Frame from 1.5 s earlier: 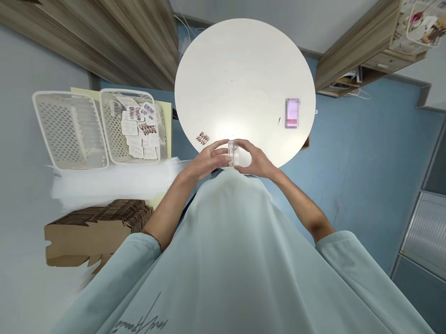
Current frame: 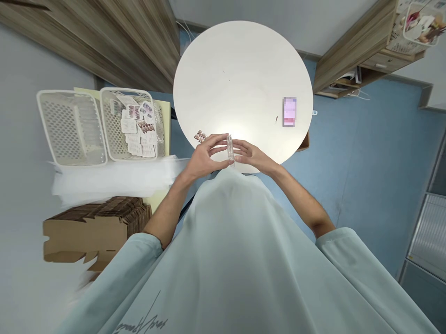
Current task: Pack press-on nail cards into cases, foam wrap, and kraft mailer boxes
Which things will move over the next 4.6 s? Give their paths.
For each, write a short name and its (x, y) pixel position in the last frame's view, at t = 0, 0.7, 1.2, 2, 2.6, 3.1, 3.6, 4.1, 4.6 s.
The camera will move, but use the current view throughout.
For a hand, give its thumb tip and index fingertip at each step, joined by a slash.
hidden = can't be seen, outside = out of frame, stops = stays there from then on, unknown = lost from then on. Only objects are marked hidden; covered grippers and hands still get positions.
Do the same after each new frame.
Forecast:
clear plastic hinged case: (230, 148) (231, 157) (231, 154) (229, 150) (231, 137) (223, 144) (182, 152) (165, 149) (191, 144)
card of brown press-on nails: (200, 136) (200, 136) (200, 136) (200, 136) (200, 136) (200, 136) (200, 136) (202, 137) (223, 134)
left hand: (235, 163)/(233, 136) (235, 173)/(235, 146) (234, 169)/(231, 142) (214, 146)/(214, 132) (225, 156)/(221, 140) (216, 146)/(212, 143) (176, 151)/(175, 147) (155, 149)/(155, 145) (183, 141)/(184, 139)
right hand: (231, 158)/(226, 143) (228, 176)/(227, 152) (227, 175)/(227, 146) (228, 163)/(226, 134) (237, 140)/(239, 134) (226, 138)/(235, 148) (203, 139)/(210, 137) (202, 143)/(208, 136) (228, 136)/(231, 134)

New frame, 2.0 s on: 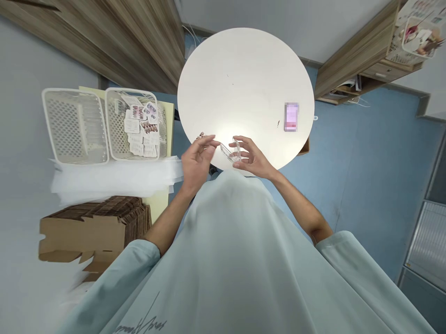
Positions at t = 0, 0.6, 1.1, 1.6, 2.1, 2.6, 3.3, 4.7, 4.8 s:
clear plastic hinged case: (232, 153) (234, 140) (226, 147) (185, 154) (168, 150) (194, 146) (243, 145) (245, 152) (245, 153)
card of brown press-on nails: (201, 136) (201, 136) (201, 136) (201, 136) (204, 139) (225, 137) (249, 150) (245, 162) (245, 164)
left hand: (219, 149)/(217, 135) (228, 159)/(224, 143) (219, 149)/(215, 146) (178, 152)/(178, 149) (158, 149)/(158, 145) (187, 143)/(187, 140) (240, 145)/(238, 141) (241, 152)/(240, 145) (240, 154)/(239, 147)
right hand: (231, 166)/(230, 137) (241, 143)/(242, 137) (230, 142)/(238, 151) (206, 141)/(213, 139) (204, 145)/(210, 138) (230, 138)/(233, 136) (254, 148)/(255, 145) (256, 140)/(256, 141) (255, 135)/(255, 142)

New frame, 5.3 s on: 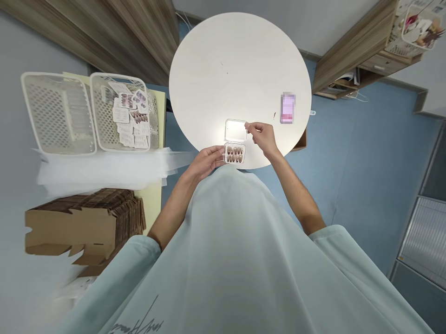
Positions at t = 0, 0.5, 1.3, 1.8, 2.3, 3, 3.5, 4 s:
clear plastic hinged case: (236, 143) (232, 145) (230, 144) (219, 142) (200, 136) stops
card of brown press-on nails: (235, 154) (232, 151) (230, 144) (219, 143) (200, 136) stops
left hand: (227, 149)/(229, 149) (225, 147)/(226, 146) (221, 141)/(224, 139) (216, 147)/(216, 137) (197, 142)/(192, 133) (197, 145)/(197, 139) (190, 149)/(193, 139) (183, 159)/(182, 148)
right hand: (242, 118)/(246, 132) (243, 131)/(241, 131) (235, 152)/(239, 151) (222, 149)/(231, 150) (202, 141)/(210, 143) (206, 143)/(206, 146) (210, 146)/(210, 147) (209, 154)/(211, 155)

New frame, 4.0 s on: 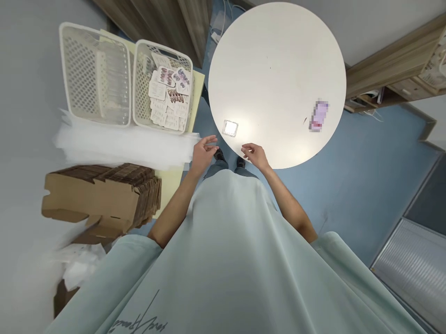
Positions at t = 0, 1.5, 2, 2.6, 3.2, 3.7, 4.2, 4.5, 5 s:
white foam wrap sheet: hidden hidden hidden (115, 162) (216, 150) (286, 123) (290, 112) (288, 109) (278, 95)
left hand: (217, 148)/(216, 137) (174, 161)/(171, 152) (171, 157)/(174, 159) (168, 162)/(156, 140) (234, 150)/(231, 147) (293, 119)/(281, 123) (287, 108)/(279, 110) (282, 107)/(277, 108) (262, 94)/(257, 95)
right hand: (241, 148)/(241, 149) (189, 165)/(189, 161) (183, 165)/(182, 162) (175, 161)/(188, 157) (286, 137)/(282, 134) (294, 130)/(283, 122) (302, 107)/(287, 114) (288, 105)/(280, 105) (287, 104)/(286, 108)

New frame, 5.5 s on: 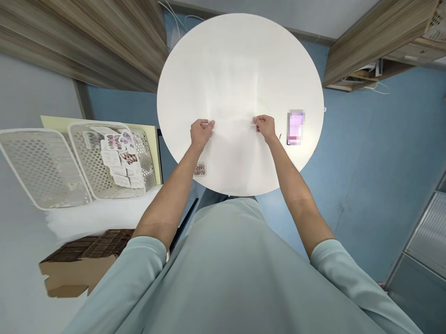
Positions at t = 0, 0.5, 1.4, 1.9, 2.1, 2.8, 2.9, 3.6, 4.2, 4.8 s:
clear plastic hinged case: (200, 170) (200, 170) (200, 170) (201, 169) (203, 172) (236, 170) (235, 170) stops
card of brown press-on nails: (200, 170) hidden hidden (201, 169) (203, 172) (237, 170) (236, 170) (231, 172) hidden hidden
white foam wrap sheet: (233, 121) (236, 117) (238, 117) (239, 125) (240, 128) (242, 119) (242, 120) (233, 116) (226, 116) (227, 115)
left hand: (215, 121)/(210, 123) (220, 143)/(218, 143) (218, 155)/(215, 153) (205, 173)/(202, 161) (202, 179)/(202, 164) (231, 176)/(236, 163) (231, 176)/(236, 163) (230, 168)/(229, 161) (226, 168)/(226, 168) (225, 167)/(225, 168)
right hand: (251, 117)/(254, 120) (253, 113)/(257, 118) (255, 155)/(256, 154) (258, 158)/(261, 156) (259, 165)/(262, 162) (260, 172)/(259, 175) (259, 173)/(259, 176) (235, 177)/(234, 179) (233, 174)/(232, 176) (237, 171)/(239, 172)

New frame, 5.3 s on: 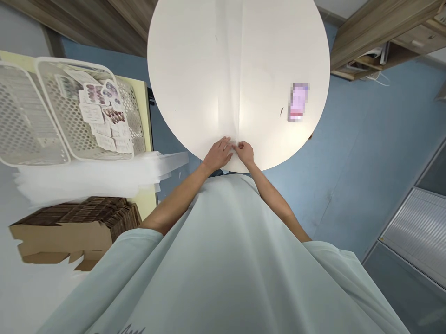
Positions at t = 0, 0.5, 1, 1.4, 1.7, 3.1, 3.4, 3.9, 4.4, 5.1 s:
clear plastic hinged case: (230, 148) (232, 146) (232, 146) (228, 137) hidden hidden hidden hidden hidden hidden
white foam wrap sheet: (229, 80) (232, 77) (221, 80) (224, 79) (220, 77) (222, 101) (221, 99) (218, 95) (222, 118) (222, 115)
left hand: (231, 153)/(235, 143) (226, 155)/(234, 141) (227, 154)/(231, 142) (229, 142)/(224, 134) (221, 132)/(220, 136) (224, 149)/(224, 143) (221, 139)/(219, 144) (225, 137)/(227, 126) (226, 161)/(227, 145) (218, 143)/(215, 148)
right hand: (233, 145)/(236, 148) (237, 142)/(237, 146) (243, 146)/(233, 139) (235, 134)/(234, 136) (235, 132)/(236, 134) (233, 149)/(231, 143) (234, 137)/(233, 139) (233, 134)/(225, 127) (231, 158)/(228, 145) (228, 140)/(233, 145)

